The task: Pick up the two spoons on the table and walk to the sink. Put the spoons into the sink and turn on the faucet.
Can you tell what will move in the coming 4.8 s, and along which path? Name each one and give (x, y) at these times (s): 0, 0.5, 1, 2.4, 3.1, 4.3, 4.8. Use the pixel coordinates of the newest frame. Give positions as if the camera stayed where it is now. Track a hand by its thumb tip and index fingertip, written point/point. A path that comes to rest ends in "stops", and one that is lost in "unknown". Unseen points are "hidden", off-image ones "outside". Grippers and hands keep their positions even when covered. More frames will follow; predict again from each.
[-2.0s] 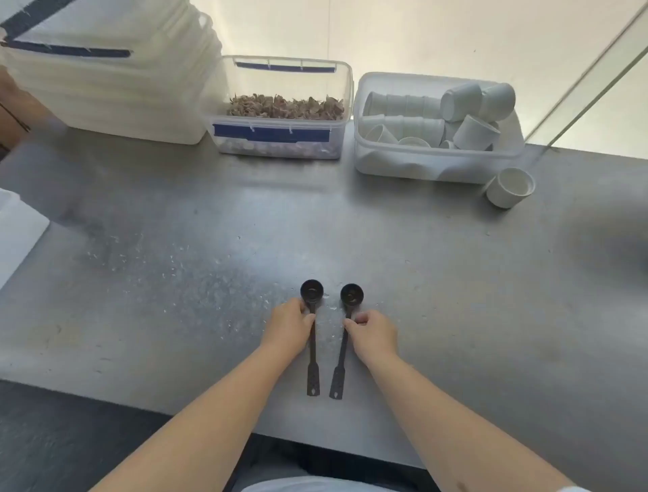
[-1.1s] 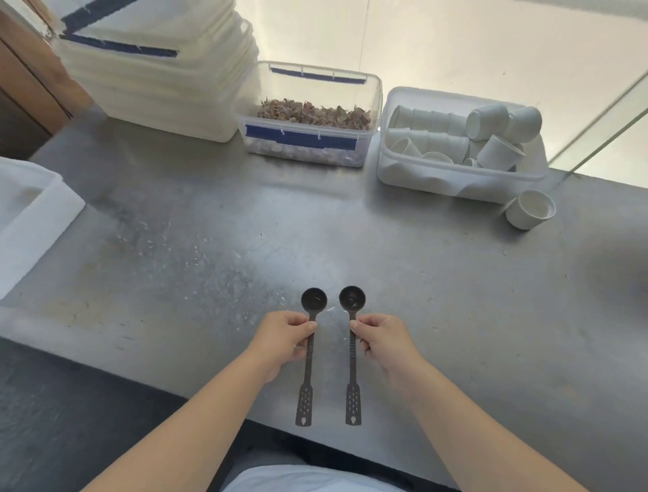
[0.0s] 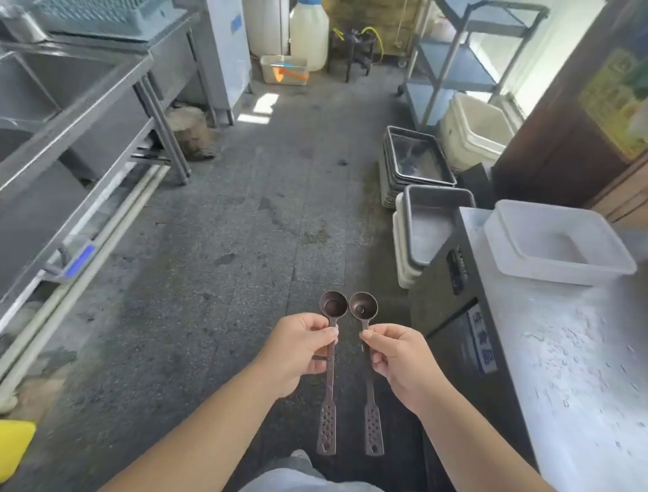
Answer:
dark long-handled measuring spoon: (330, 372) (203, 256) (109, 182) outside outside outside outside
dark long-handled measuring spoon: (369, 372) (220, 231) (111, 149) outside outside outside outside
left hand: (339, 329)/(339, 329) (199, 230)/(201, 231) (94, 168)/(98, 171) outside outside outside outside
right hand: (359, 336)/(365, 344) (221, 230)/(224, 226) (108, 163)/(111, 157) outside (10, 211)/(3, 208) outside outside

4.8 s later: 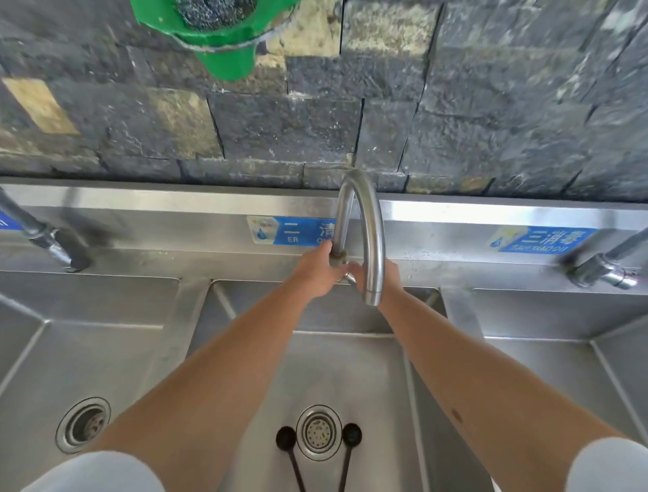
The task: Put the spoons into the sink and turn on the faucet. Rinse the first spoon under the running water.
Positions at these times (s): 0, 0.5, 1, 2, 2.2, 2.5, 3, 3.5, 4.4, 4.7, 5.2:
dark long-handled measuring spoon: (345, 469) (345, 469) (345, 469) (345, 469) (345, 469) (345, 480) outside outside (380, 464) (368, 429) (348, 363)
left hand: (349, 266)/(339, 251) (341, 255)/(341, 247) (341, 254)/(342, 247) (339, 373)/(343, 373) (347, 427)/(358, 434) (348, 453)/(356, 455) (350, 476)/(361, 472) (350, 456)/(350, 447) (359, 396)/(365, 395) (360, 388)/(370, 387) (345, 374)/(363, 368)
right hand: (358, 267)/(365, 267) (359, 263)/(359, 267) (358, 263)/(362, 263) (348, 379)/(346, 387) (348, 433)/(337, 436) (350, 460)/(342, 461) (350, 479)/(344, 479) (358, 491)/outside (385, 491)/(369, 481) (369, 449)/(358, 445) (346, 378)/(337, 376)

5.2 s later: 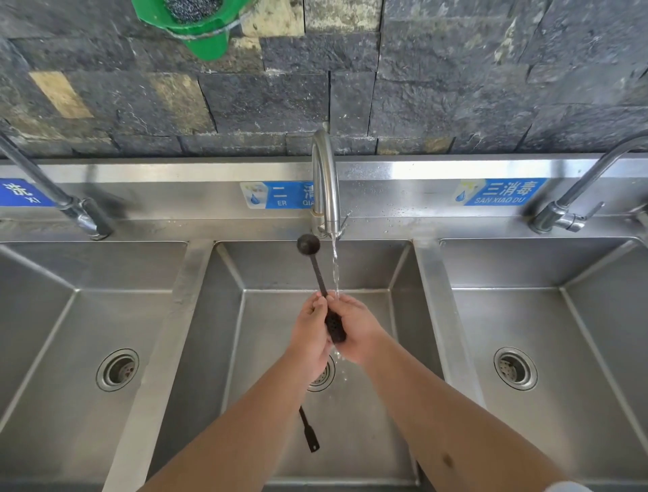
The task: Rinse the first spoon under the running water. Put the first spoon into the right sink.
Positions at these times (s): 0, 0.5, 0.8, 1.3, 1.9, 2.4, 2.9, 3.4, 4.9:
dark long-handled measuring spoon: (323, 288) (341, 292) (343, 331) (355, 367) (322, 290) (321, 291) (364, 363) (391, 387) (515, 425)
left hand: (323, 300)/(337, 295) (345, 340)/(345, 306) (346, 317)/(350, 320) (340, 308)/(344, 308) (328, 308)/(336, 300) (326, 309)/(331, 302) (362, 357)/(364, 344) (390, 385)/(396, 375) (519, 421)/(517, 419)
right hand: (323, 302)/(315, 299) (340, 302)/(333, 300) (340, 346)/(336, 338) (361, 392)/(352, 386) (336, 323)/(321, 309) (334, 317)/(320, 307) (368, 403)/(361, 389) (402, 411)/(396, 409) (523, 425)/(530, 426)

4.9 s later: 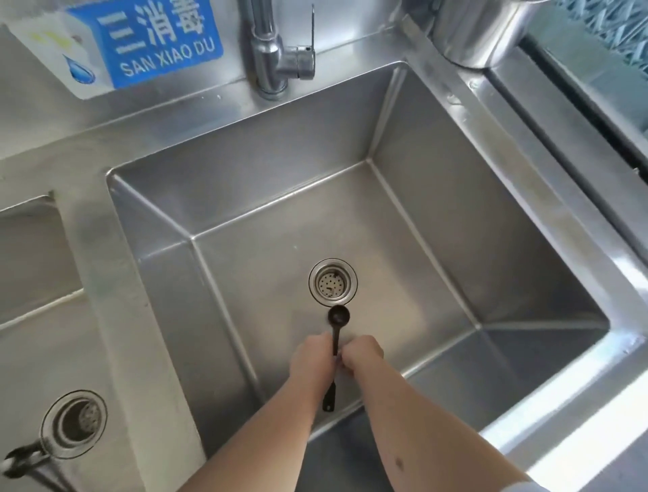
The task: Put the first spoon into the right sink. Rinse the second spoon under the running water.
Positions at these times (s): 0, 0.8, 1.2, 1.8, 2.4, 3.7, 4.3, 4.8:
dark long-handled measuring spoon: (51, 482) (51, 482) (51, 482) outside outside outside outside outside
dark long-handled measuring spoon: (334, 358) (311, 361) stops
left hand: (333, 355)/(331, 354) outside outside outside/(51, 470) outside outside outside outside
right hand: (342, 354)/(343, 356) outside outside outside outside outside outside outside

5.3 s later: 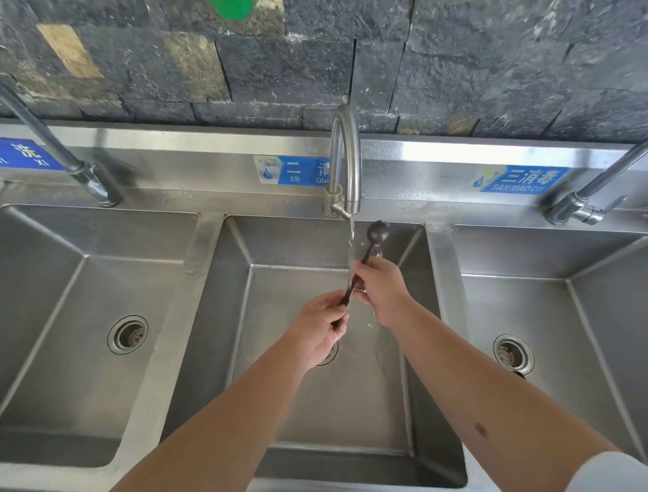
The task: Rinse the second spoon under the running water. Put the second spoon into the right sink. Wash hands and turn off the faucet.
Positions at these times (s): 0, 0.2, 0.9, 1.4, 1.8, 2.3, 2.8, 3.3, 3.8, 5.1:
dark long-handled measuring spoon: (358, 276) (333, 296) (331, 329) (393, 292) (408, 293) (389, 340) (557, 356) (532, 360) (495, 370) (511, 393)
left hand: (346, 312)/(351, 297) (329, 334)/(335, 318) (311, 365)/(316, 355) (348, 303)/(354, 289) (377, 313)/(377, 317) (379, 362)/(384, 364) (522, 385)/(527, 380) (505, 385)/(514, 389) (480, 396)/(487, 396) (340, 295)/(339, 262)
right hand: (352, 265)/(354, 269) (329, 281)/(330, 284) (343, 301)/(341, 304) (415, 281)/(419, 283) (419, 271)/(425, 283) (390, 327)/(386, 332) (528, 354)/(526, 351) (511, 364)/(508, 366) (481, 371)/(478, 372) (349, 300)/(351, 273)

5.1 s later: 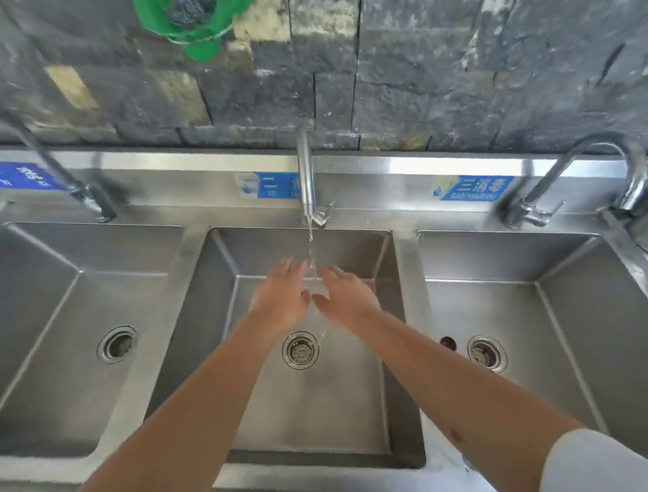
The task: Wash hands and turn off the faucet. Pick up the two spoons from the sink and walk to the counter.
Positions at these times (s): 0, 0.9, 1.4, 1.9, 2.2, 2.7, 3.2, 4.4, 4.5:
dark long-handled measuring spoon: (451, 350) (451, 350) (451, 350) (451, 350) (451, 350) (451, 350) (451, 350) (493, 361) (485, 362)
left hand: (306, 291)/(306, 262) (301, 235)/(313, 200) (291, 228)/(312, 198) (293, 234)/(314, 195) (299, 243)/(310, 205) (297, 295)/(302, 259) (332, 346)/(326, 306) (476, 379)/(468, 376) (467, 381)/(459, 377)
right hand: (314, 294)/(318, 272) (304, 234)/(322, 210) unknown

